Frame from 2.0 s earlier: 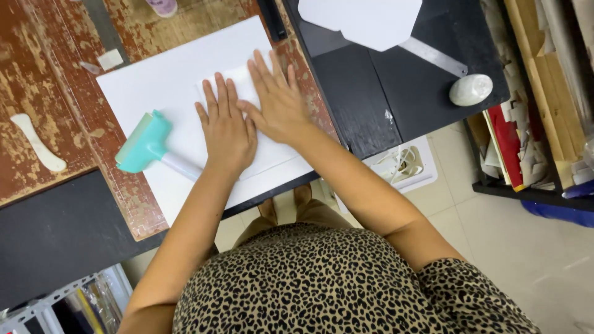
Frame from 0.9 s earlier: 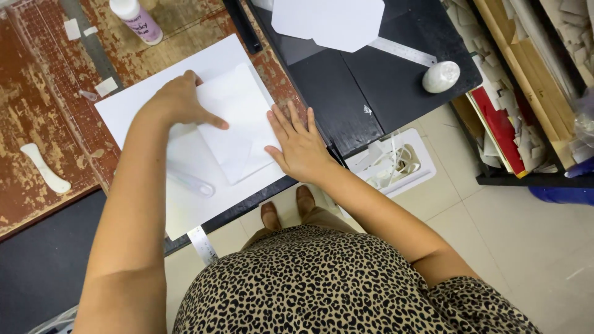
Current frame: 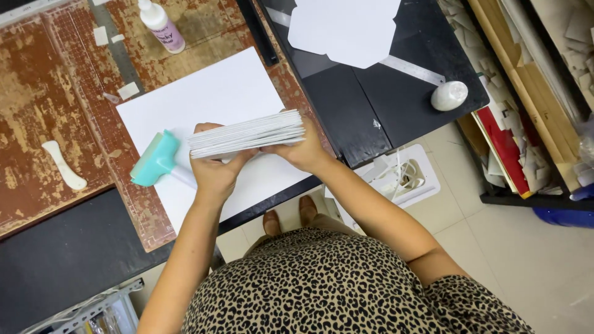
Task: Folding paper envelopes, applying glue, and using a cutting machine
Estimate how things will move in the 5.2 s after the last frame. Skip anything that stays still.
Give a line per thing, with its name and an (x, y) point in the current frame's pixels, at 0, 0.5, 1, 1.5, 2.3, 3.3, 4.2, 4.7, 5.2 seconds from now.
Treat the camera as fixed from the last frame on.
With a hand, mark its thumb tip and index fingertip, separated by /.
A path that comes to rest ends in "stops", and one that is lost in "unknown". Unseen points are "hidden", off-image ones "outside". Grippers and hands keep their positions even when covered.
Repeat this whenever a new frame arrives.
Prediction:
stack of white folded envelopes: (247, 135) (316, 84) (380, 104) (377, 103) (371, 106) stops
rounded glass paperweight: (449, 96) (449, 96) (449, 96) (446, 90) (375, 100) stops
white die-cut envelope blank: (343, 26) (343, 26) (343, 26) (343, 26) (343, 26) outside outside outside outside
white bone folder: (64, 166) (64, 166) (64, 166) (64, 166) (64, 166) (64, 166) outside outside outside
left hand: (254, 148)/(221, 132) (288, 107)/(278, 82) (363, 96)/(360, 89) (356, 90)/(357, 80) (355, 87)/(354, 74) (236, 228)/(241, 216) outside outside outside
right hand: (258, 151)/(266, 130) (311, 113)/(325, 105) (381, 124)/(395, 124) (436, 89)/(463, 70) (363, 106)/(383, 70) outside outside (76, 161)/(63, 151) (17, 187)/outside

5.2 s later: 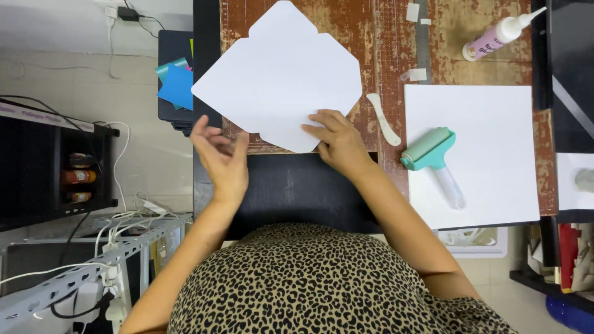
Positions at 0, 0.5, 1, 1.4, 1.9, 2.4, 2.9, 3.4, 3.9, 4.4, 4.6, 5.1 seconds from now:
white die-cut envelope blank: (281, 79) (280, 84) (284, 77) (286, 70) (289, 69) (289, 69) (293, 69) (292, 70) (290, 69) (256, 76) (255, 72) (260, 73)
white bone folder: (382, 120) (382, 120) (382, 120) (382, 120) (382, 120) (382, 120) (382, 120) (382, 120) (382, 120) (382, 120) (363, 104) (339, 85)
left hand: (250, 138)/(239, 126) (263, 112)/(258, 100) (298, 114)/(286, 85) (306, 106)/(308, 91) (317, 110)/(315, 102) (315, 109)/(314, 107) (306, 104)/(303, 101) (297, 107)/(295, 101) (299, 107)/(296, 106) (302, 128)/(298, 118) (299, 115)/(306, 103) (316, 109)/(321, 82)
right hand: (324, 128)/(321, 105) (327, 119)/(328, 91) (319, 108)/(317, 86) (320, 104)/(321, 90) (322, 107)/(325, 106) (321, 105)/(319, 108) (316, 100)/(317, 101) (322, 97)/(322, 101) (310, 99)/(310, 102) (316, 97)/(306, 98) (354, 98)/(348, 84) (339, 114)/(335, 86)

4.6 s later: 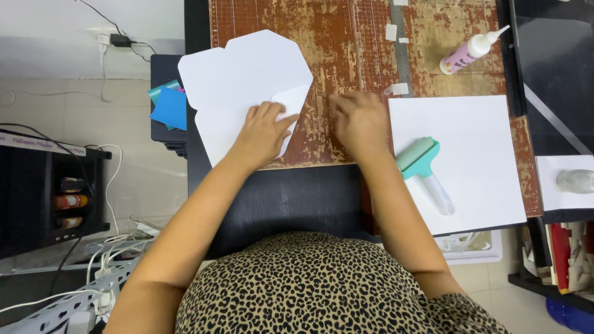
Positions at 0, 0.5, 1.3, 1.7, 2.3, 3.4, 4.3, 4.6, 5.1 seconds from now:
white die-cut envelope blank: (244, 93) (249, 94) (248, 94) (252, 100) (270, 139) (276, 146) (276, 146) (276, 146) (286, 131)
white bone folder: (356, 128) (324, 102) (309, 121) (327, 151) (374, 147) stops
purple cutting mat: hidden hidden hidden hidden outside outside outside outside (65, 177)
white die-cut envelope blank: hidden hidden hidden hidden outside outside outside outside (53, 159)
left hand: (289, 131)/(295, 119) (305, 124)/(308, 99) (306, 123)/(299, 95) (310, 125)/(296, 94) (303, 183)/(309, 164) outside outside outside outside
right hand: (341, 113)/(334, 100) (327, 128)/(322, 103) (316, 150)/(312, 126) (330, 173)/(323, 149) (336, 160)/(305, 135) outside outside (205, 289)/(182, 264) (313, 177)/(282, 167)

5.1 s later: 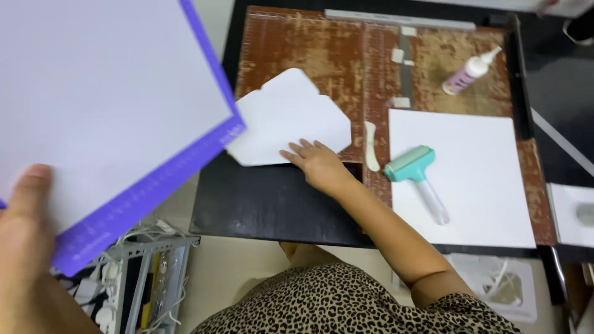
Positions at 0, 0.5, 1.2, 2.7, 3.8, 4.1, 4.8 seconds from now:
white die-cut envelope blank: (290, 121) (508, 154) (470, 169) stops
purple cutting mat: (107, 116) (212, 19) (266, 90) (258, 78) (252, 75) (245, 69) (272, 59)
white die-cut envelope blank: (102, 102) hidden hidden (309, 89) (308, 92) (307, 94) (303, 94)
left hand: (38, 169)/(27, 155) (184, 116)/(183, 49) (288, 127)/(292, 124) (234, 114)/(238, 107) (226, 110)/(231, 99) (211, 101)/(215, 90) (259, 53)/(275, 51)
right hand: (311, 166)/(282, 152) (511, 209)/(498, 184) (318, 108)/(333, 106) (318, 111)/(349, 93) (273, 115)/(282, 92) (272, 117)/(275, 95) (268, 127)/(256, 111)

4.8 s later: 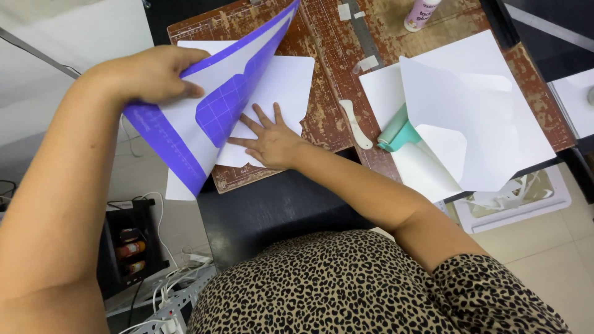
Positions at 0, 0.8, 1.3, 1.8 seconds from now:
purple cutting mat: (213, 102) (166, 70) hidden hidden
white die-cut envelope blank: (265, 109) (252, 112) (257, 113) (377, 58)
left hand: (199, 93)/(215, 80) (107, 22)/(101, 22) unknown
right hand: (245, 151)/(226, 139) (247, 154)/(229, 141) (279, 191)/(256, 149) (505, 32)/(500, 46)

